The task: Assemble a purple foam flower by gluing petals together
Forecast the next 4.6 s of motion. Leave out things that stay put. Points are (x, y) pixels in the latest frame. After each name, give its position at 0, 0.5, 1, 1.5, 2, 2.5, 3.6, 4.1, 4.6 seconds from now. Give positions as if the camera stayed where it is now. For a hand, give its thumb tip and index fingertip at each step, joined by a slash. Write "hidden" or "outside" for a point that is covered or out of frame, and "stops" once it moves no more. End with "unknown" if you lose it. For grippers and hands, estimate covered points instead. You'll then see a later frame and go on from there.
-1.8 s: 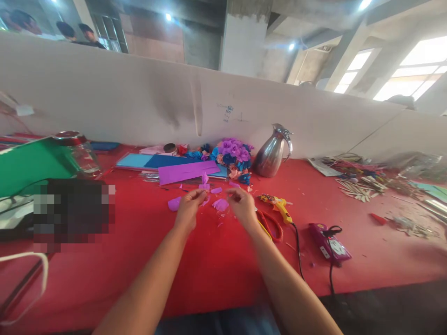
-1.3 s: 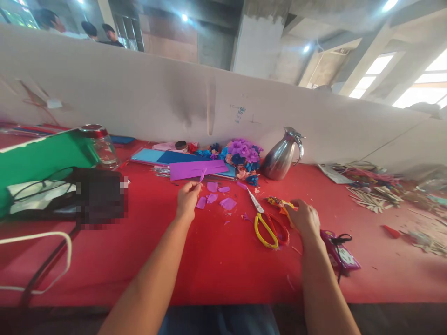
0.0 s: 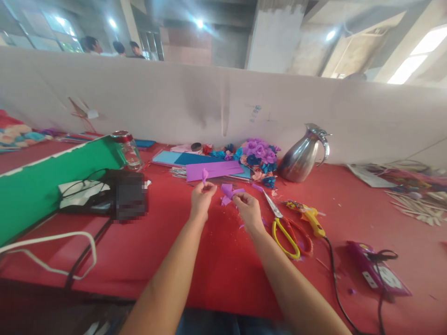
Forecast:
small purple foam flower: (205, 175) (218, 181) (216, 184) (211, 178) (226, 185) (235, 197) (233, 212) stops
yellow hot glue gun: (310, 216) (310, 216) (310, 216) (310, 216) (306, 210) (319, 208) (266, 229) (266, 228) (270, 227)
purple foam petal: (228, 192) (236, 192) (233, 188) (235, 193) (225, 210) (236, 223) stops
left hand: (216, 187)/(214, 187) (232, 194)/(231, 193) (220, 201)/(218, 198) (230, 193)/(225, 192) (235, 202)/(231, 201) (235, 218)/(234, 216) (234, 224)/(234, 219) stops
right hand: (233, 197)/(231, 198) (234, 196)/(231, 196) (244, 193)/(243, 195) (240, 195)/(238, 195) (303, 215)/(310, 217) (307, 217)/(309, 213) (262, 241)/(261, 241) (263, 240)/(263, 240) (265, 239)/(264, 238)

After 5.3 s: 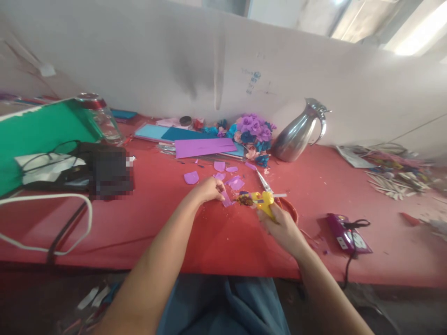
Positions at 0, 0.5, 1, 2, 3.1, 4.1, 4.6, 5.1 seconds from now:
small purple foam flower: (224, 189) (221, 175) (227, 173) (239, 167) (240, 167) (239, 165) (238, 167) (235, 167)
yellow hot glue gun: (264, 201) (305, 185) (305, 190) stops
purple foam petal: (226, 199) (228, 186) (226, 181) (243, 167) (244, 167) (241, 164) hidden hidden
left hand: (223, 201)/(223, 195) (226, 188)/(224, 179) (225, 189)/(226, 180) (236, 172)/(234, 181) (239, 173)/(234, 173) (236, 172)/(230, 174) stops
right hand: (258, 211)/(258, 213) (297, 186)/(308, 194) (229, 186)/(224, 189) (245, 166)/(245, 169) (246, 165)/(245, 169) (245, 171)/(244, 169) (237, 172)/(238, 175) (250, 168)/(248, 164)

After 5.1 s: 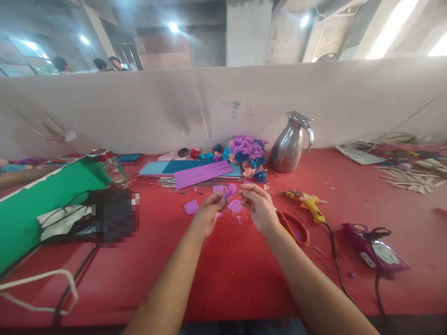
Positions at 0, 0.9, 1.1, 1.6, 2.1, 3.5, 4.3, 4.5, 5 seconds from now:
right hand: (242, 192)/(241, 188) (230, 199)/(230, 199) (230, 199)/(231, 200) (231, 199)/(232, 199) (233, 198)/(232, 199) (230, 197)/(231, 202) (236, 195)/(240, 191) (237, 192)/(239, 194) (238, 195)/(236, 195)

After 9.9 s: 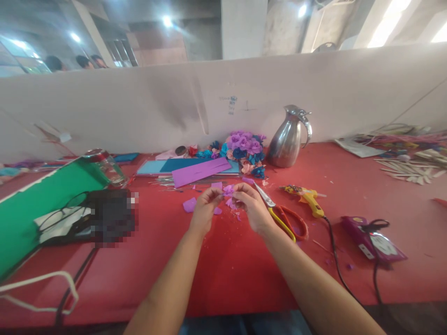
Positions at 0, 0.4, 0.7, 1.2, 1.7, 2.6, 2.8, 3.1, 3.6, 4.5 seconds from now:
left hand: (226, 196)/(222, 195) (219, 193)/(220, 193) (220, 192)/(222, 191) (222, 195)/(225, 191) (224, 194)/(225, 191) (223, 194)/(223, 191) (221, 194)/(222, 190) (220, 193)/(222, 190) (220, 192)/(223, 191) (229, 197)/(231, 196)
right hand: (233, 193)/(234, 194) (231, 194)/(232, 195) (230, 194)/(231, 196) (229, 195)/(231, 196) (231, 191)/(229, 195) (226, 196)/(228, 199) (227, 197)/(229, 198) (231, 197)/(231, 197) (227, 198)/(227, 201) (233, 191)/(232, 195)

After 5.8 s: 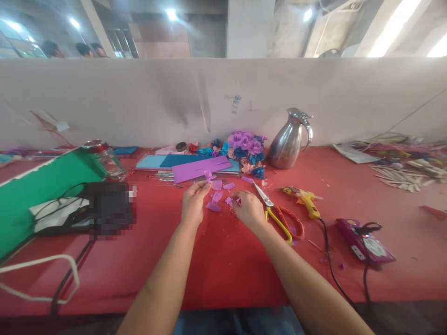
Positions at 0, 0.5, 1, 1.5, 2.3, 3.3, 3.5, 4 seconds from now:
small purple foam flower: (208, 176) (202, 174) (207, 184) (209, 184) (209, 184) (194, 181) (191, 180) (201, 181)
purple foam petal: (230, 200) (230, 198) (225, 200) (220, 201) (222, 198) (223, 201) (229, 200) (222, 194)
left hand: (211, 184)/(209, 183) (204, 181)/(204, 184) (217, 193)/(216, 196) (222, 195)/(219, 197) (223, 194)/(220, 194) (212, 186)/(210, 187) (211, 185)/(208, 185) (220, 189)/(215, 191)
right hand: (234, 203)/(229, 199) (236, 199)/(234, 199) (225, 209)/(221, 211) (224, 201)/(223, 198) (221, 201)/(222, 202) (227, 201)/(227, 204) (226, 202)/(225, 198) (223, 199)/(225, 201)

